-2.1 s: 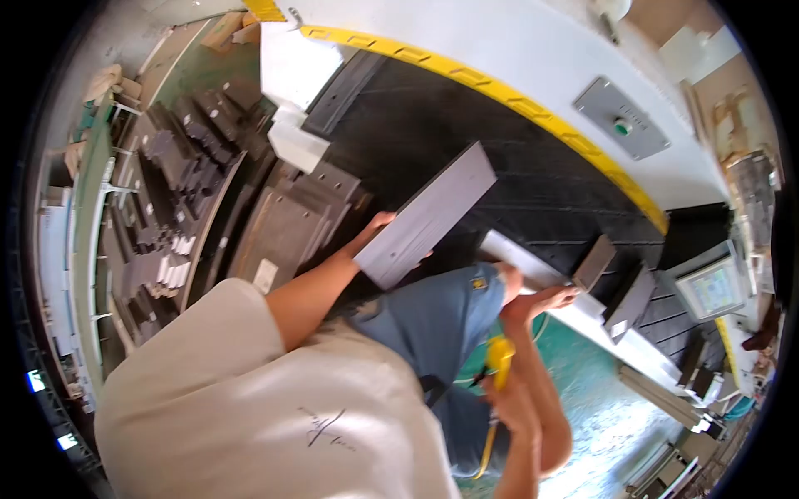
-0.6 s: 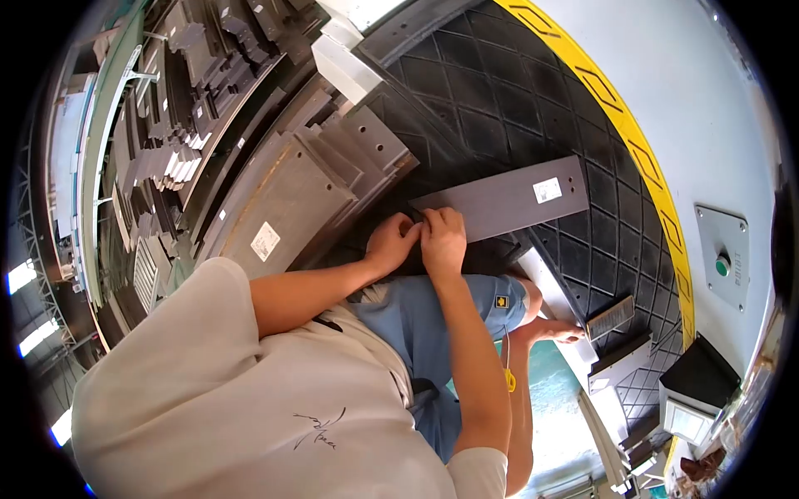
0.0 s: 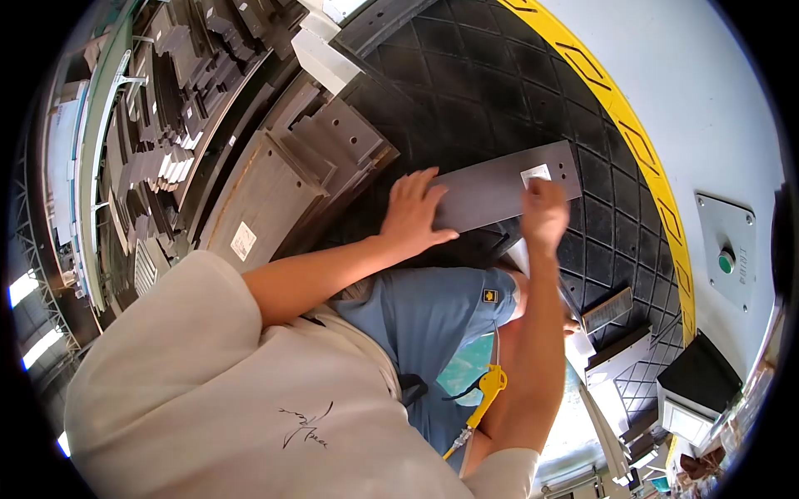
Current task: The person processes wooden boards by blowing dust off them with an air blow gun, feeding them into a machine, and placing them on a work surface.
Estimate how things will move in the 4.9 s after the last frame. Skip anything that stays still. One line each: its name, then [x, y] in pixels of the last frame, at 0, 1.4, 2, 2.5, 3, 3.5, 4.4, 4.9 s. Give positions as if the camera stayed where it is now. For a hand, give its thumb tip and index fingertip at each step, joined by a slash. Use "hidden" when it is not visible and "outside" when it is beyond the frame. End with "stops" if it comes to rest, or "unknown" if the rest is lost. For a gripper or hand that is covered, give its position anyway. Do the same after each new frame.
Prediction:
long brown drilled board with white label: [497, 190] [474, 232] [470, 231] [469, 230] [468, 228] [485, 202] [499, 172] [507, 195]
yellow air blow gun: [489, 389] [489, 389] [489, 389] [489, 389] [489, 389] [489, 389] [470, 392] [447, 402]
small dark scraper blade: hidden [559, 249] [562, 244] [557, 248] [561, 251] [619, 294] hidden hidden
left hand: [450, 229]/[441, 199] [468, 261]/[490, 221] [467, 265]/[489, 223] [465, 264]/[489, 223] [464, 265]/[487, 224] [488, 238]/[497, 192] [453, 216]/[445, 159] [444, 239]/[466, 231]
right hand: [527, 189]/[530, 188] [565, 244]/[562, 241] [565, 240]/[561, 239] [560, 243]/[559, 241] [566, 245]/[568, 244] [621, 308]/[629, 305] [448, 414]/[470, 405] [441, 432]/[437, 406]

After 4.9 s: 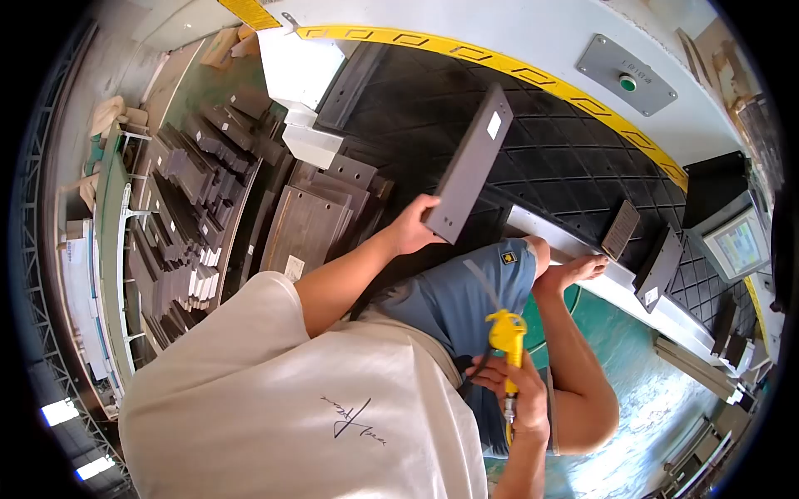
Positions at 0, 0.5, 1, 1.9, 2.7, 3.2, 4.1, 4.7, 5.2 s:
long brown drilled board with white label: [472, 162] [464, 175] [466, 174] [451, 94] [444, 92] [446, 90] [441, 97] stops
yellow air blow gun: [508, 341] [513, 206] [494, 293] [520, 331] [639, 199] [566, 228] [473, 340] [452, 332] [472, 324]
left hand: [444, 213]/[460, 205] [418, 218]/[425, 228] [442, 246]/[435, 203] [443, 145]/[456, 122] [429, 140]/[444, 120] [429, 141]/[443, 120] [474, 189]/[475, 196] [463, 194]/[464, 202] [468, 191]/[469, 197]
right hand: [514, 363]/[500, 345] [498, 219]/[504, 220] [488, 315]/[490, 304] [498, 373]/[502, 331] [597, 224]/[612, 190] [534, 262]/[542, 226] [441, 374]/[452, 342] [422, 367]/[424, 338] [452, 357]/[449, 329]

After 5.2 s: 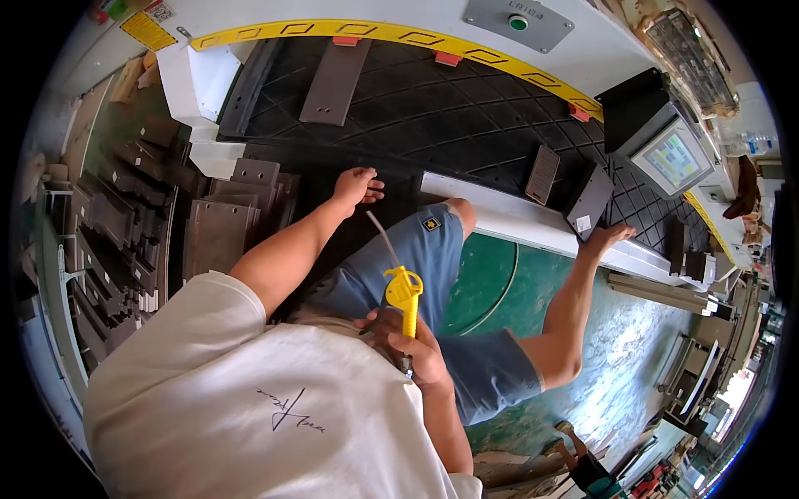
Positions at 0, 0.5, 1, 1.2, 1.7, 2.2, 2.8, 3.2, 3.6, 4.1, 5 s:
yellow air blow gun: [404, 296] [429, 289] [425, 302] [424, 307] [420, 319] [409, 314] [396, 308] [388, 304] [379, 290] [412, 284] [424, 307]
small brown wooden block: [542, 175] [542, 175] [542, 175] [542, 175] [542, 175] [547, 165] [509, 161] stops
left hand: [375, 168]/[378, 174] [486, 141]/[481, 142] [534, 180]/[522, 172] [537, 170]/[525, 170] [538, 178]/[525, 167] [545, 191]/[531, 154] [504, 182]/[493, 157] [497, 171]/[487, 164] [486, 184]/[481, 168] [487, 155]/[480, 159] [352, 106]/[330, 75]
right hand: [392, 334]/[382, 306] [416, 312]/[410, 310] [398, 312]/[396, 293] [397, 314]/[397, 297] [399, 311]/[400, 289] [416, 316]/[417, 291] [383, 319]/[382, 294] [375, 313]/[380, 282] [378, 312]/[385, 285] [399, 306]/[400, 291] [414, 327]/[414, 313]

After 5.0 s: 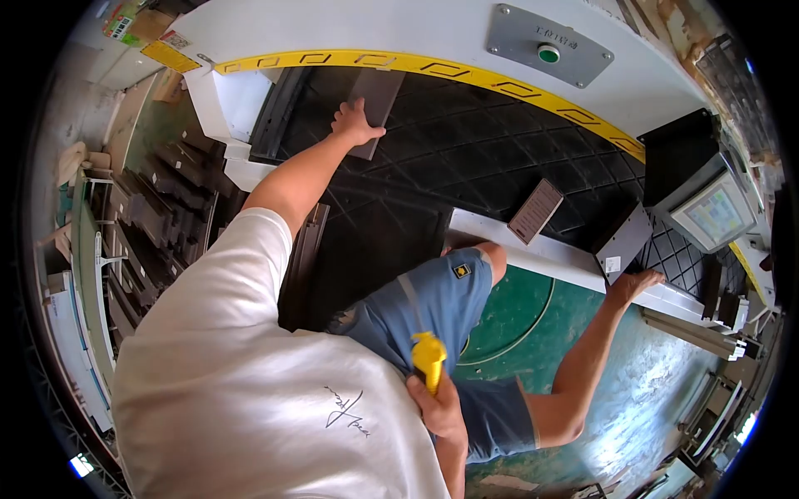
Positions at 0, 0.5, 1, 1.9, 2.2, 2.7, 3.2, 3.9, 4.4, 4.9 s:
long brown drilled board with white label: [373, 107] [392, 132] [392, 133] [393, 148] [392, 147] [390, 144] [365, 121] [372, 103] stops
yellow air blow gun: [429, 357] [441, 323] [445, 260] [428, 280] [437, 271] [423, 272] [426, 269] [427, 269] [471, 242] [553, 188]
left hand: [382, 134]/[360, 99] [374, 164]/[404, 123] [422, 202]/[445, 152] [414, 240]/[414, 192] [410, 233]/[413, 188] [398, 226]/[406, 185] [386, 188]/[370, 163] [379, 157]/[369, 131] stops
right hand: [417, 376]/[420, 361] [450, 343]/[424, 328] [446, 276]/[436, 289] [434, 295]/[425, 314] [440, 287]/[430, 307] [419, 289]/[415, 303] [418, 291]/[413, 287] [420, 289]/[412, 285] [455, 274]/[444, 256] [514, 226]/[525, 193]

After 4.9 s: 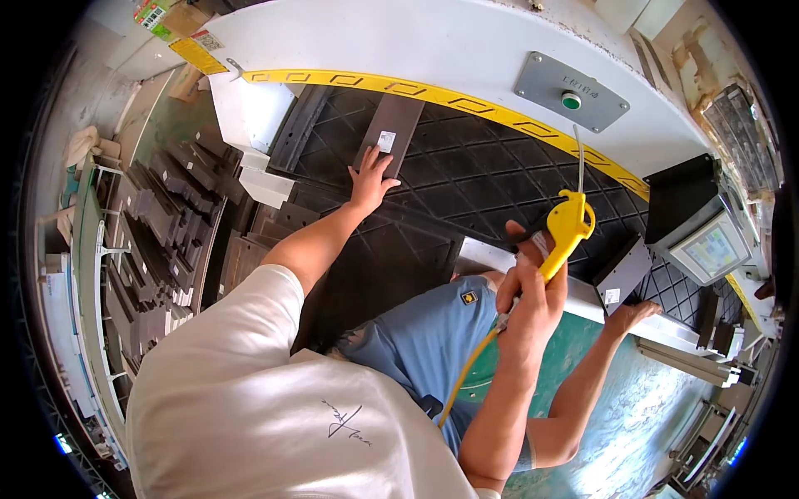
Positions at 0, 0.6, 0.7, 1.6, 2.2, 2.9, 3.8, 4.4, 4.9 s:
yellow air blow gun: [567, 228] [493, 275] [463, 296] [590, 463] [632, 447] [578, 446] [469, 365] [430, 359] [412, 359]
left hand: [397, 182]/[390, 158] [397, 182]/[390, 157] [397, 183]/[389, 156] [392, 181]/[370, 157] [391, 182]/[370, 157] [389, 186]/[370, 157] [468, 188]/[467, 204] [528, 243]/[523, 234] [537, 243]/[526, 236]
right hand: [531, 261]/[541, 231] [478, 295]/[470, 287] [455, 315]/[447, 312] [562, 442]/[563, 410] [578, 433]/[578, 413] [563, 464]/[564, 460] [467, 383]/[446, 386] [424, 378]/[426, 367] [406, 374]/[418, 352]

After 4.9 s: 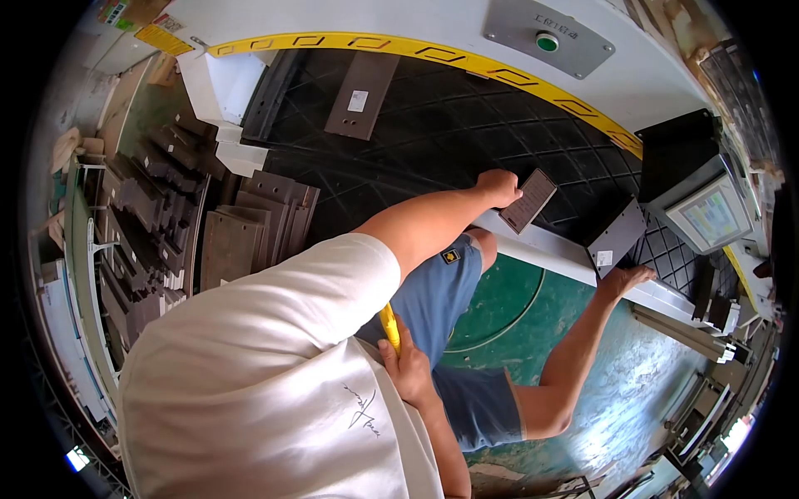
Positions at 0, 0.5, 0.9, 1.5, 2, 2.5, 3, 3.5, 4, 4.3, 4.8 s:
long brown drilled board with white label: [363, 91] [363, 91] [363, 91] [363, 91] [363, 91] [369, 88] [396, 157] [395, 169] [397, 175] stops
yellow air blow gun: [390, 324] [392, 324] [392, 324] [475, 387] [449, 367] [425, 293] [428, 222] [451, 173] [422, 236] [402, 299] [406, 303]
left hand: [522, 200]/[511, 193] [519, 207]/[510, 192] [516, 209]/[509, 196] [520, 203]/[511, 195] [473, 139]/[464, 125] [379, 133]/[354, 102] [377, 229]/[358, 189] [375, 241]/[357, 201] [372, 249]/[345, 206] stops
right hand: [382, 341]/[396, 317] [383, 343]/[400, 315] [384, 341]/[401, 315] [460, 402]/[456, 389] [443, 384]/[429, 383] [422, 311]/[414, 319] [423, 235]/[425, 250] [438, 177]/[434, 192] [416, 250]/[430, 252] [401, 310]/[407, 317] [405, 317]/[406, 327]

